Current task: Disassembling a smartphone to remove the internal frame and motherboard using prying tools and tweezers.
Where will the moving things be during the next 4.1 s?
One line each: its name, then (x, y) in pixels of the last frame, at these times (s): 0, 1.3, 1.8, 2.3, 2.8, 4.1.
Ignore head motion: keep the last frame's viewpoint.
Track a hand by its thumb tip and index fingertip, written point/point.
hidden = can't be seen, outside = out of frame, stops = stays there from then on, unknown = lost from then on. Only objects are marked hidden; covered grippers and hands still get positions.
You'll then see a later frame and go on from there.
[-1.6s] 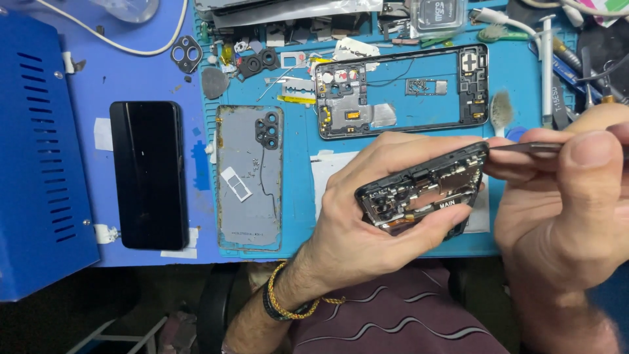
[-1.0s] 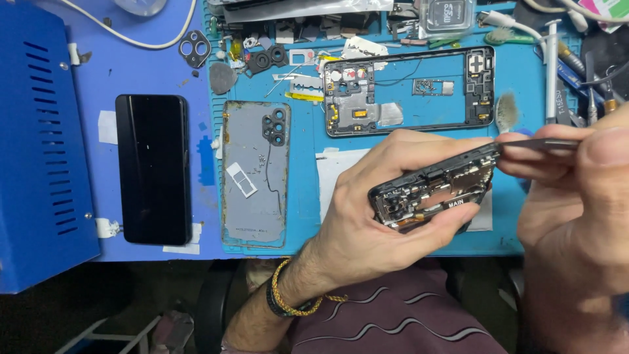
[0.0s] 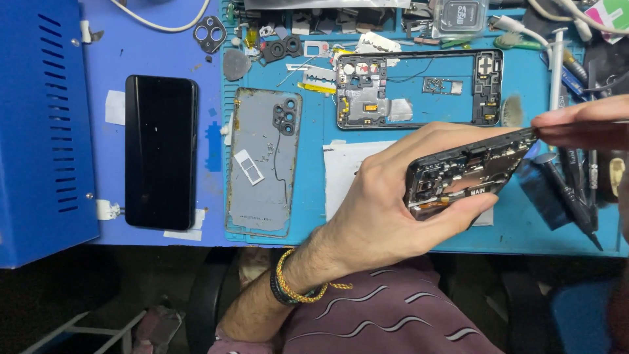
opened black phone chassis with exposed circuitry: (468, 172) (470, 174) (467, 175) (465, 180) (536, 194) (466, 195)
dark metal tweezers: (592, 131) (566, 135) (529, 142) (495, 150) hidden (560, 194)
left hand: (491, 195)/(496, 138) (491, 200)/(493, 145) (489, 201)/(485, 141) (490, 203)/(484, 155) (472, 220)/(489, 174) (427, 200)/(433, 182)
right hand: (617, 182)/(565, 118) (597, 134)/(532, 122) (569, 134)/(506, 130) (534, 149)/(481, 143) unknown

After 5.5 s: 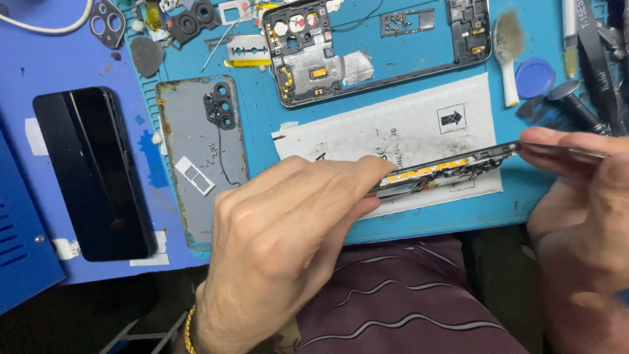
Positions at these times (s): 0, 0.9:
opened black phone chassis with exposed circuitry: (432, 174) (416, 175)
dark metal tweezers: (595, 155) (590, 125)
left hand: (379, 192)/(382, 171) (373, 191)/(372, 162)
right hand: (624, 164)/(571, 140) (581, 142)/(549, 116)

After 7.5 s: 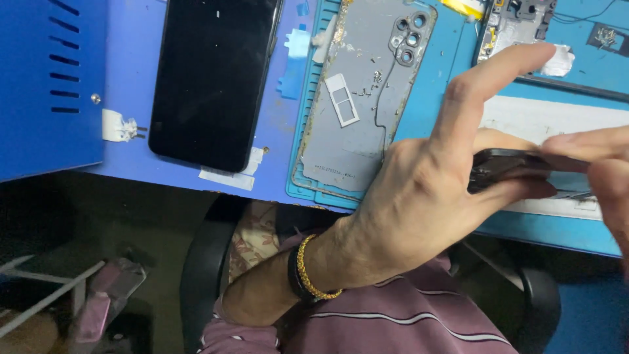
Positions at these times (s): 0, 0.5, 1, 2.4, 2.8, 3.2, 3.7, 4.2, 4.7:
opened black phone chassis with exposed circuitry: (531, 169) (550, 172) outside outside outside outside outside outside outside
left hand: (546, 188)/(537, 71) (542, 193)/(541, 67) outside outside outside outside outside outside outside

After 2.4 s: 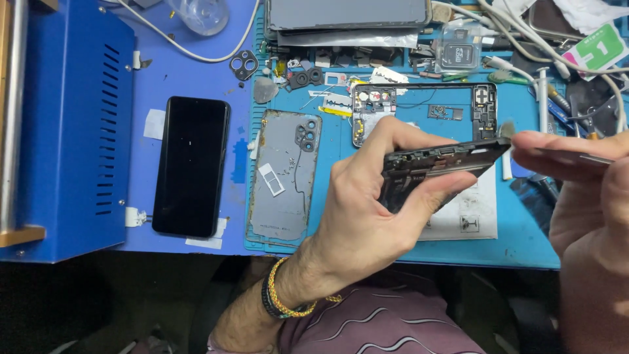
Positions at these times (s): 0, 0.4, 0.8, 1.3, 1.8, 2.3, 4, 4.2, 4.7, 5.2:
opened black phone chassis with exposed circuitry: (442, 165) (449, 167) (454, 171) (457, 167) (450, 161) (438, 165) (529, 203) (449, 200) stops
dark metal tweezers: (585, 158) (572, 163) (582, 164) (583, 150) (525, 143) (499, 152) outside (573, 217) (567, 215) (554, 214)
left hand: (464, 181)/(443, 151) (471, 183)/(449, 153) (475, 187)/(455, 159) (475, 185)/(452, 155) (470, 181)/(447, 148) (472, 189)/(440, 156) (471, 204)/(505, 174) (409, 199)/(433, 187) (417, 193)/(429, 195) (392, 191)/(423, 196)
right hand: (620, 156)/(548, 142) (606, 160)/(543, 151) (610, 172)/(542, 150) (601, 158)/(544, 135) (543, 139)/(498, 131) (518, 153)/(503, 148) outside/(628, 195) (548, 203)/(568, 205) (547, 206)/(561, 199) (555, 213)/(564, 203)

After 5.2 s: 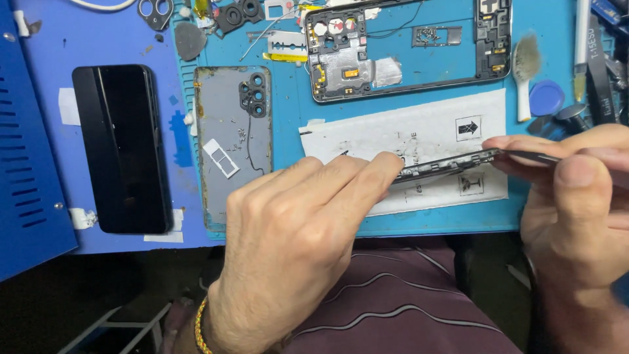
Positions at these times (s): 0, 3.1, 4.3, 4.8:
opened black phone chassis with exposed circuitry: (421, 169) (397, 164) (360, 187) (415, 189)
dark metal tweezers: (580, 165) outside hidden hidden
white cut-off toothbrush: (525, 76) (525, 76) (616, 99) (540, 169)
left hand: (346, 167)/(389, 170) (381, 174)/(371, 138) (343, 199)/(310, 127) (388, 196)/(369, 137)
right hand: (582, 164)/(596, 148) outside (602, 112)/(591, 125) (573, 203)/(555, 159)

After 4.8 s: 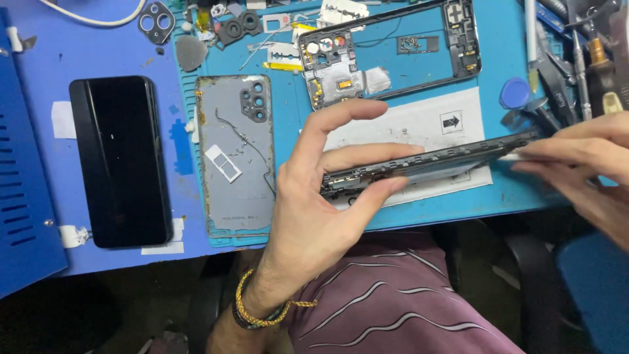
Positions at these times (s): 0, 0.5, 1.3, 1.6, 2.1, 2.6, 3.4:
opened black phone chassis with exposed circuitry: (428, 165) (430, 169) (432, 165) (421, 169) (418, 164) (438, 159) (461, 151)
white cut-off toothbrush: (521, 155) (586, 124) (549, 139) (455, 169) (479, 153) (573, 114) hidden
left hand: (402, 176)/(385, 121) (408, 176)/(415, 141) (421, 173)/(410, 106) (412, 174)/(416, 125) (416, 172)/(418, 122) (427, 169)/(406, 98) (433, 164)/(390, 83)
right hand: (551, 185)/(530, 148) (598, 126)/(579, 124) (503, 134)/(485, 132) (466, 159)/(454, 138) (489, 148)/(472, 141) (563, 129)/(540, 108) unknown

